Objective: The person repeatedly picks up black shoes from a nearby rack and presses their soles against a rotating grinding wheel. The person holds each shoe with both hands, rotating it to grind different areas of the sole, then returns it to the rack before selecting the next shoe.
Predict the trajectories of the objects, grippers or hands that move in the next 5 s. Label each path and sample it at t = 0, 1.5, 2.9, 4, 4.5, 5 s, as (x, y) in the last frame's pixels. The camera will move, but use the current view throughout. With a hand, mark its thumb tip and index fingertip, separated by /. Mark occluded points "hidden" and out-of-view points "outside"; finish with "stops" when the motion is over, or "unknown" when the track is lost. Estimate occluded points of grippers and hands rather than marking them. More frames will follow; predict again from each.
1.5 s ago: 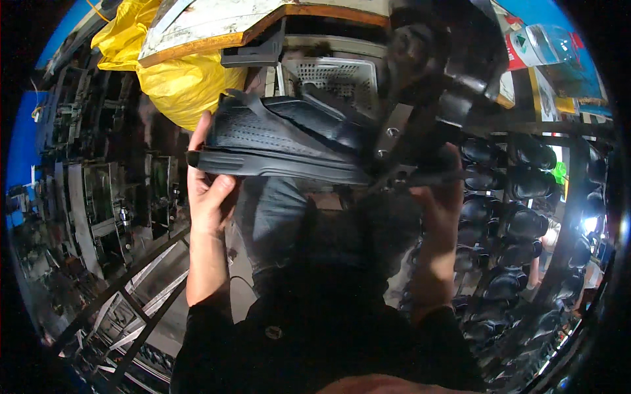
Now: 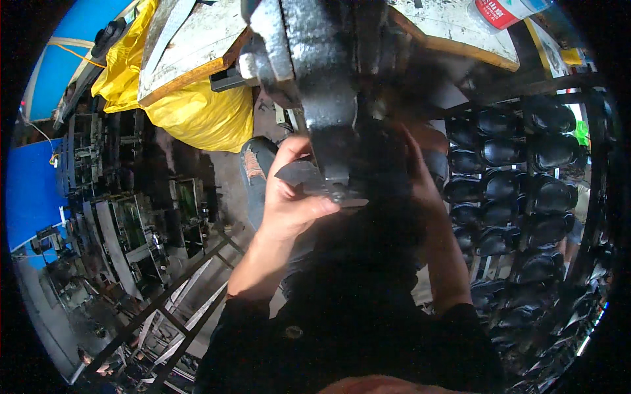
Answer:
black leather shoe: (367, 163) (411, 158) (321, 156) (350, 161) (380, 157) (431, 155)
left hand: (338, 211)/(321, 141) (361, 207)/(339, 147) (208, 183)/(224, 158) (355, 213)/(313, 127) (355, 212)/(306, 138) (343, 208)/(285, 128)
right hand: (385, 194)/(401, 127) (470, 182)/(489, 124) (382, 209)/(409, 113) (366, 194)/(388, 133) (440, 186)/(452, 138) (507, 207)/(551, 123)

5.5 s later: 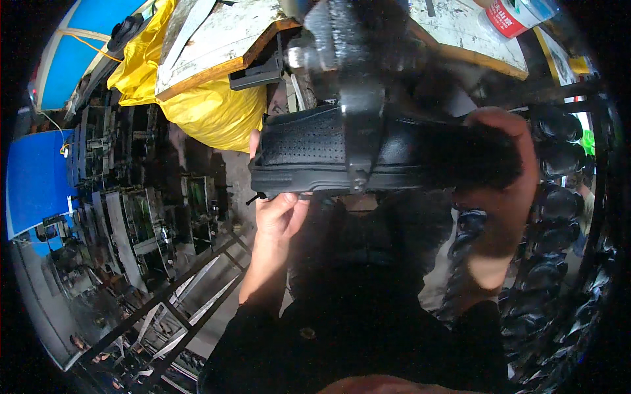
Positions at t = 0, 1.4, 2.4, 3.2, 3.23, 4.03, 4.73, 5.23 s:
black leather shoe: hidden (481, 312) (412, 177) (441, 176) (441, 176) (339, 147) (342, 156) (370, 165)
left hand: (291, 195)/(272, 152) (375, 206)/(380, 182) (367, 219)/(345, 141) (356, 212)/(325, 137) (351, 212)/(321, 136) (265, 178)/(237, 140) (358, 193)/(339, 124) (353, 194)/(338, 146)
right hand: (450, 200)/(486, 110) (466, 314)/(486, 316) (487, 211)/(484, 191) (536, 196)/(524, 171) (535, 195)/(524, 169) (404, 187)/(426, 127) (377, 189)/(385, 134) (378, 194)/(400, 120)

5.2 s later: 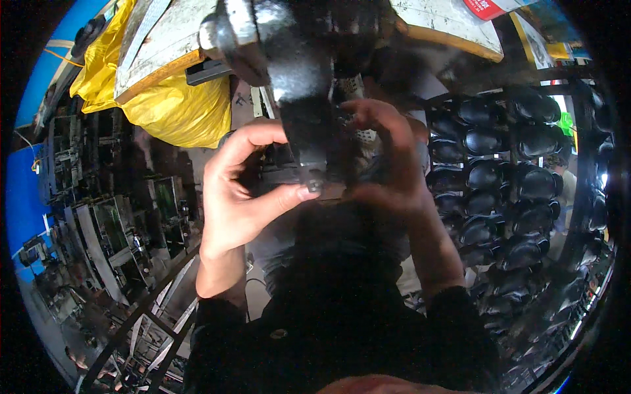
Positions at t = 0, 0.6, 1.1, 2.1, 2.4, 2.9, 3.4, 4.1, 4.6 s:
black leather shoe: (330, 158) (362, 146) (392, 137) (396, 132) (381, 142) (298, 145) (291, 142) (336, 155) (370, 145)
left hand: (312, 191)/(292, 140) (311, 199)/(300, 128) (320, 192)/(298, 132) (278, 178)/(275, 125) (250, 167)/(264, 125) (179, 186)/(193, 162) (302, 203)/(244, 110) (333, 211)/(291, 120) (332, 202)/(290, 127)
right hand: (343, 188)/(362, 105) (389, 170)/(409, 106) (451, 164)/(476, 92) (482, 159)/(509, 94) (518, 138)/(512, 96) (382, 204)/(421, 97) (334, 205)/(349, 102) (352, 190)/(364, 136) (453, 170)/(463, 124)

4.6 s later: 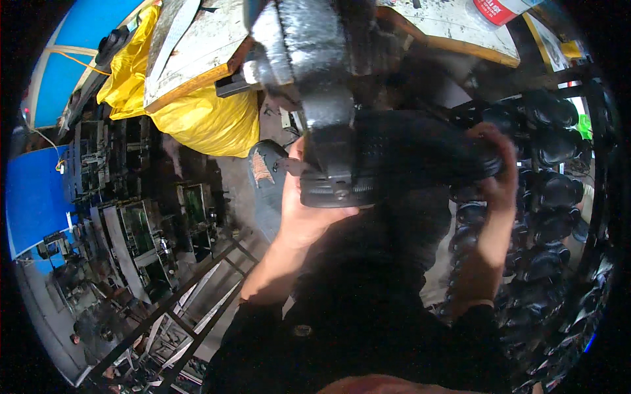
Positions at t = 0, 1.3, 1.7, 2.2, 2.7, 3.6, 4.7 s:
black leather shoe: (394, 158) (415, 187) (423, 201) (413, 202) (436, 270) (475, 293) hidden
left hand: (358, 211)/(319, 140) (355, 237)/(336, 212) (337, 233)/(349, 198) (345, 210)/(373, 199) (397, 242)/(417, 215) (348, 182)/(350, 168) (386, 208)/(391, 190)
right hand: (474, 181)/(482, 134) (522, 158)/(470, 99) (527, 227)/(494, 165) (480, 235)/(488, 199) (463, 311)/(461, 288) (467, 301)/(471, 300) (482, 322)/(498, 320)

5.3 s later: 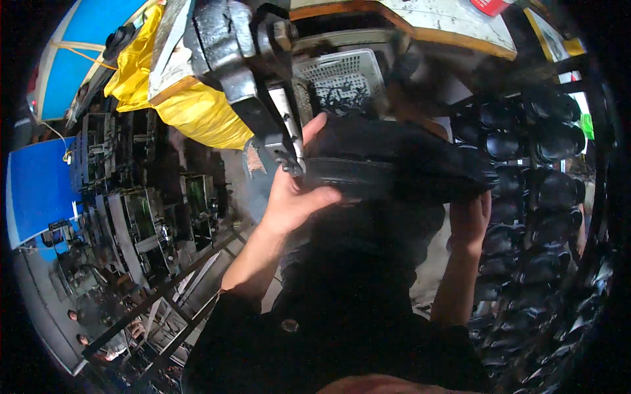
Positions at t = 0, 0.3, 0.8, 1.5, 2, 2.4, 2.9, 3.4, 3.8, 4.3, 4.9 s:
black leather shoe: (389, 163) (407, 153) (371, 134) (280, 140) (288, 147) (292, 151) (330, 147) (346, 148) (372, 140) (390, 134) (352, 143)
left hand: (341, 197)/(320, 121) (343, 217)/(309, 105) (265, 192)/(254, 121) (207, 186)/(190, 148) (308, 185)/(265, 114) (312, 180)/(301, 133) (317, 187)/(304, 138) (313, 191)/(308, 138) (308, 190)/(306, 132) (283, 177)/(283, 122) (243, 171)/(260, 137)
right hand: (475, 191)/(474, 172) (502, 178)/(505, 156) (484, 174)/(498, 112) (353, 170)/(372, 109) (326, 173)/(337, 119) (324, 177)/(334, 124) (334, 185)/(345, 124) (359, 179)/(364, 125) (423, 171)/(431, 110) (466, 166)/(487, 86) (406, 179)/(436, 86)

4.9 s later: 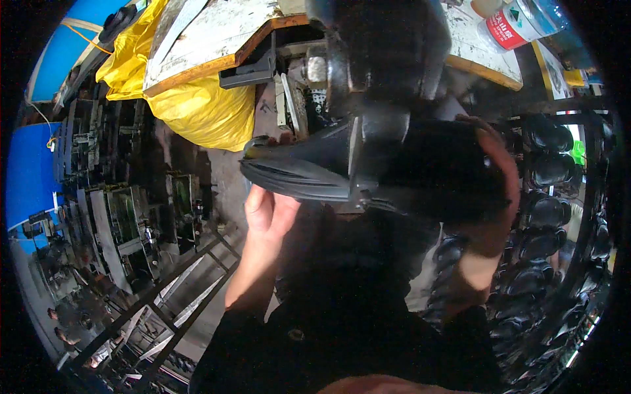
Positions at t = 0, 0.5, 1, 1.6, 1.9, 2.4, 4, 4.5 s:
black leather shoe: (385, 167) (331, 170) (365, 172) (372, 170) (400, 167) (381, 168) hidden hidden
left hand: (254, 182)/(272, 145) (299, 219)/(237, 140) (343, 218)/(318, 142) (352, 220)/(322, 152) (356, 216)/(325, 154) (367, 211)/(337, 150) (387, 242)/(403, 224) (400, 248)/(414, 227)
right hand: (440, 209)/(477, 127) (361, 225)/(391, 130) (361, 232)/(395, 118) (408, 211)/(421, 166) (458, 207)/(484, 158) (410, 205)/(416, 165) (438, 336)/(450, 344) (457, 339)/(470, 342)

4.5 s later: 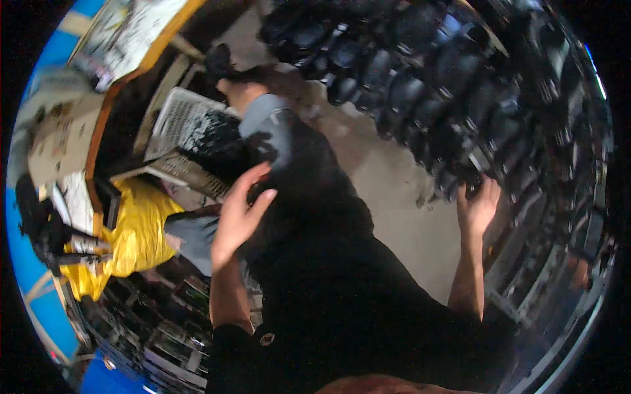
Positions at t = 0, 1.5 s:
black leather shoe: (467, 182) (174, 163)
left hand: (271, 193)/(264, 167) (159, 250)/(123, 214)
right hand: (464, 186)/(481, 176) (283, 37)/(253, 33)

